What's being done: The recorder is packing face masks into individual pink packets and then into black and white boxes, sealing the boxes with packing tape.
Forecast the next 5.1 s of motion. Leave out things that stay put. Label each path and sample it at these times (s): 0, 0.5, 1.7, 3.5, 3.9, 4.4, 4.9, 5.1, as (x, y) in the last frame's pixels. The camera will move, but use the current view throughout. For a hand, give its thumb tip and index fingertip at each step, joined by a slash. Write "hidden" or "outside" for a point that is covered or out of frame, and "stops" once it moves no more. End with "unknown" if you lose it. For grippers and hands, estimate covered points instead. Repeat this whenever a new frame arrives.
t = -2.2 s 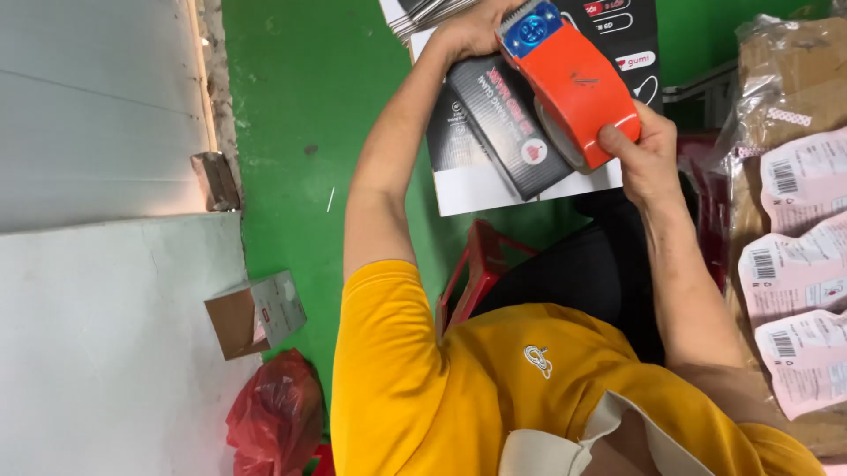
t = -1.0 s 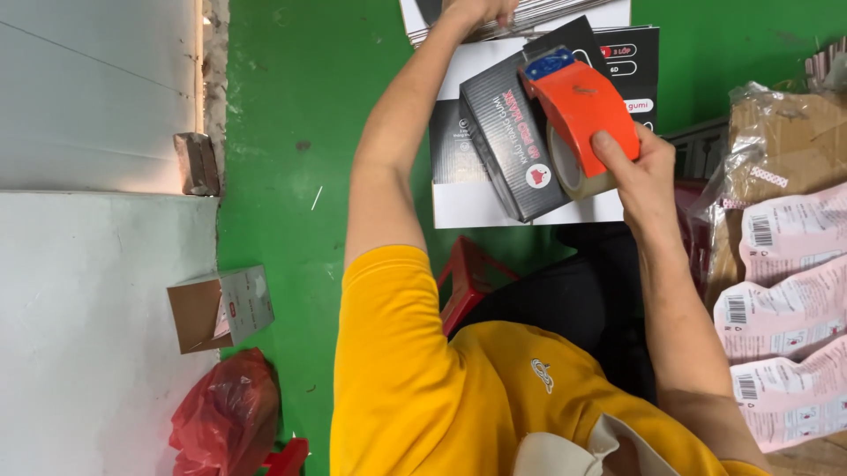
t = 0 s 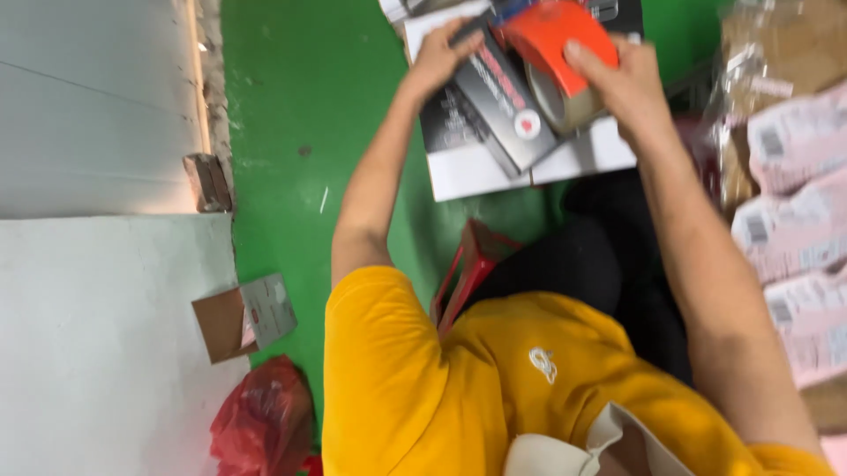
orange tape dispenser: (559, 53) (657, 161) (730, 89) (718, 50) stops
black and white box with brown interior: (429, 7) (429, 7) (429, 7) (476, 57) (467, 62) (482, 58) (499, 72) (504, 63)
right hand: (574, 47)/(571, 51) (656, 215)/(658, 203) (645, 184)/(662, 154) unknown

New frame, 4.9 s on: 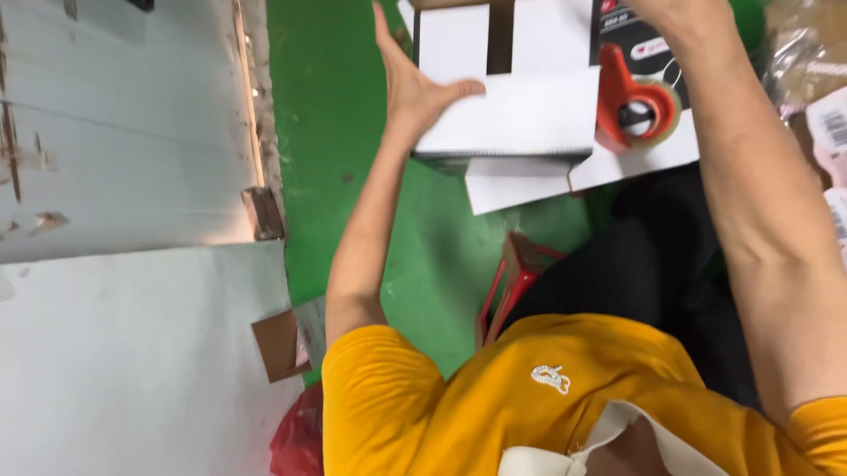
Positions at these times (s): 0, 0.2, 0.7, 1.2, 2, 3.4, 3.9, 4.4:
orange tape dispenser: (633, 106) (633, 106) (625, 102) (575, 84) (450, 112) hidden (638, 61) (671, 13)
black and white box with brown interior: (506, 86) (509, 80) (500, 82) (513, 95) (516, 117) (495, 79) (513, 61) (498, 24)
left hand: (480, 86)/(370, 9) (467, 75)/(382, 5) (452, 72)/(395, 16) (469, 72)/(426, 11) (390, 77)/(411, 71) (414, 84)/(391, 48) (482, 147)/(479, 46) (455, 121)/(463, 23)
right hand: (567, 48)/(568, 20) (553, 102)/(547, 65) (599, 131)/(627, 106) (667, 36)/(666, 44) (469, 57)/(476, 55) unknown

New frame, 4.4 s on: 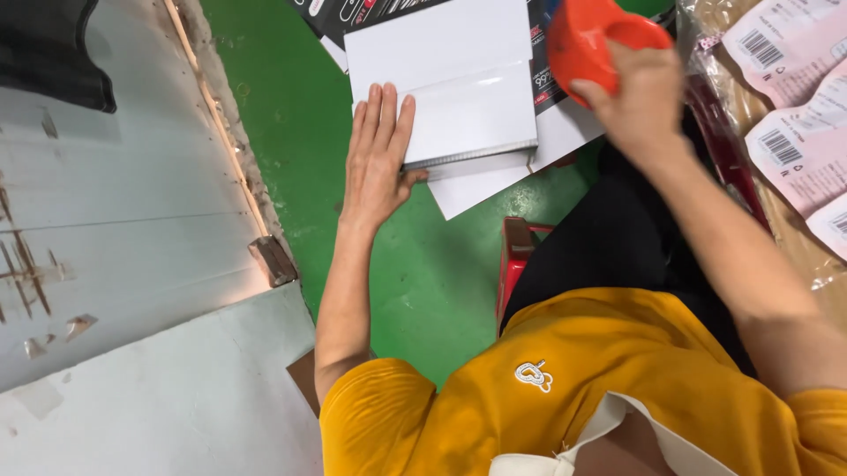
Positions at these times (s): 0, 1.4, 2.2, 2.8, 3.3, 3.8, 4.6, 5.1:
orange tape dispenser: (602, 50) (577, 142) stops
black and white box with brown interior: (443, 86) (424, 145) (386, 65) (451, 167) stops
left hand: (424, 177)/(408, 96) (489, 199)/(423, 131) (456, 176)/(416, 137) (837, 352)/outside outside (812, 444)/outside (793, 432)/outside (784, 318)/(834, 348)
right hand: (580, 89)/(611, 47) (491, 163)/(481, 141) (473, 6)/outside outside outside (806, 460)/outside outside outside

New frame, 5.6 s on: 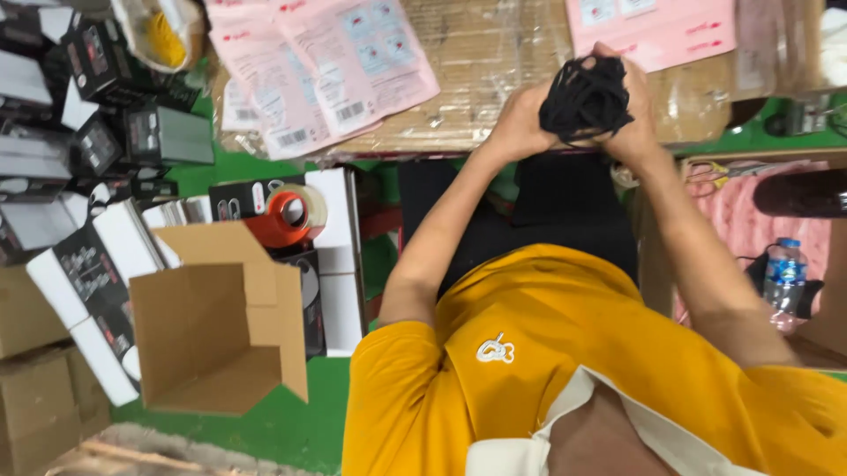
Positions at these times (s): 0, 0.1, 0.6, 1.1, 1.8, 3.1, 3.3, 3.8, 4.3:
stack of black face masks: (585, 99) (598, 128) (827, 110) (767, 51) (692, 88) hidden hidden hidden hidden
pink mask packet: (651, 29) (651, 29) (654, 15) (638, 21) (633, 122) (567, 106) (519, 43) (384, 42) (368, 43)
left hand: (569, 129)/(573, 84) (558, 137)/(573, 114) (670, 42)/(667, 27) (684, 44)/(684, 34) (649, 123)/outside (572, 57)/(581, 48) outside (444, 65)/(418, 29) outside
right hand: (566, 133)/(593, 60) (578, 109)/(633, 36) (772, 125)/(840, 92) (724, 60)/(748, 41) (692, 121)/(689, 89) (613, 63)/(632, 46) (554, 82)/outside outside outside

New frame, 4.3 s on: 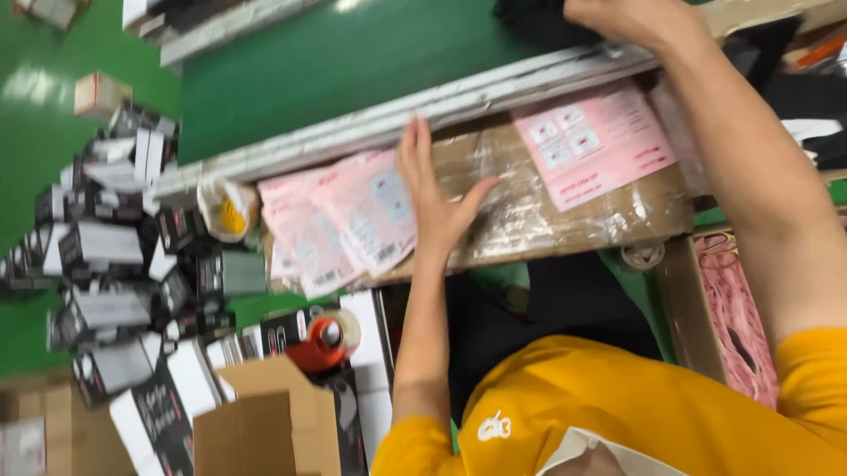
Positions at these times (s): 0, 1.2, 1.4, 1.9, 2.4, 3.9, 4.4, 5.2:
stack of black face masks: (543, 20) (539, 255) (662, 271) (526, 242) (530, 263) (722, 200) (700, 211) (628, 254)
pink mask packet: (593, 143) (593, 143) (593, 143) (593, 143) (593, 143) (602, 177) (624, 216) (571, 287)
left hand: (494, 181)/(416, 126) (521, 272)/(462, 208) (489, 259)/(470, 210) (523, 254)/(521, 210) (527, 256)/(493, 199) (648, 191)/(646, 184) (614, 189)/(615, 176) (604, 257)/(597, 211)
right hand: (558, 35)/(532, 24) (595, 216)/(590, 200) (593, 208)/(588, 191) (554, 208)/(556, 185) (534, 223)/(525, 189) (697, 210)/(706, 189) (666, 205)/(687, 190) (646, 257)/(634, 218)

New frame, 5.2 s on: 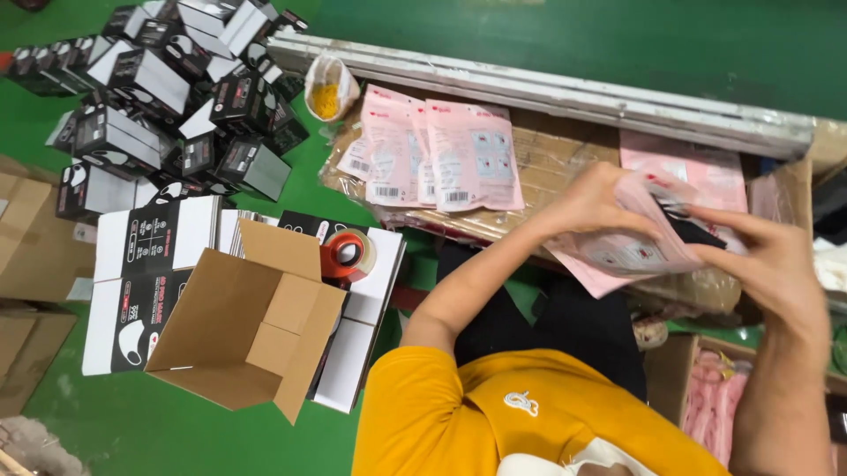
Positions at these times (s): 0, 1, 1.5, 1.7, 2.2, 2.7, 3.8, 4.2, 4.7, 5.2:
stack of black face masks: hidden hidden hidden hidden (655, 140) (618, 219) (757, 229) (764, 200) hidden hidden
pink mask packet: (629, 235) (531, 163) (524, 142) stops
pink mask packet: (688, 165) (688, 165) (688, 165) (688, 165) (688, 165) (688, 165) (656, 180) (670, 176) (691, 228) (663, 241)
left hand: (654, 235)/(662, 196) (503, 123)/(501, 146) (441, 98)/(398, 76) (437, 81)/(399, 55) (629, 172)/(617, 99) (614, 245)/(611, 164) (707, 208)/(712, 201) (707, 182)/(707, 176) (745, 226)/(766, 180) (694, 216)/(697, 189)
right hand: (691, 250)/(695, 212) (633, 181)/(661, 144) unknown

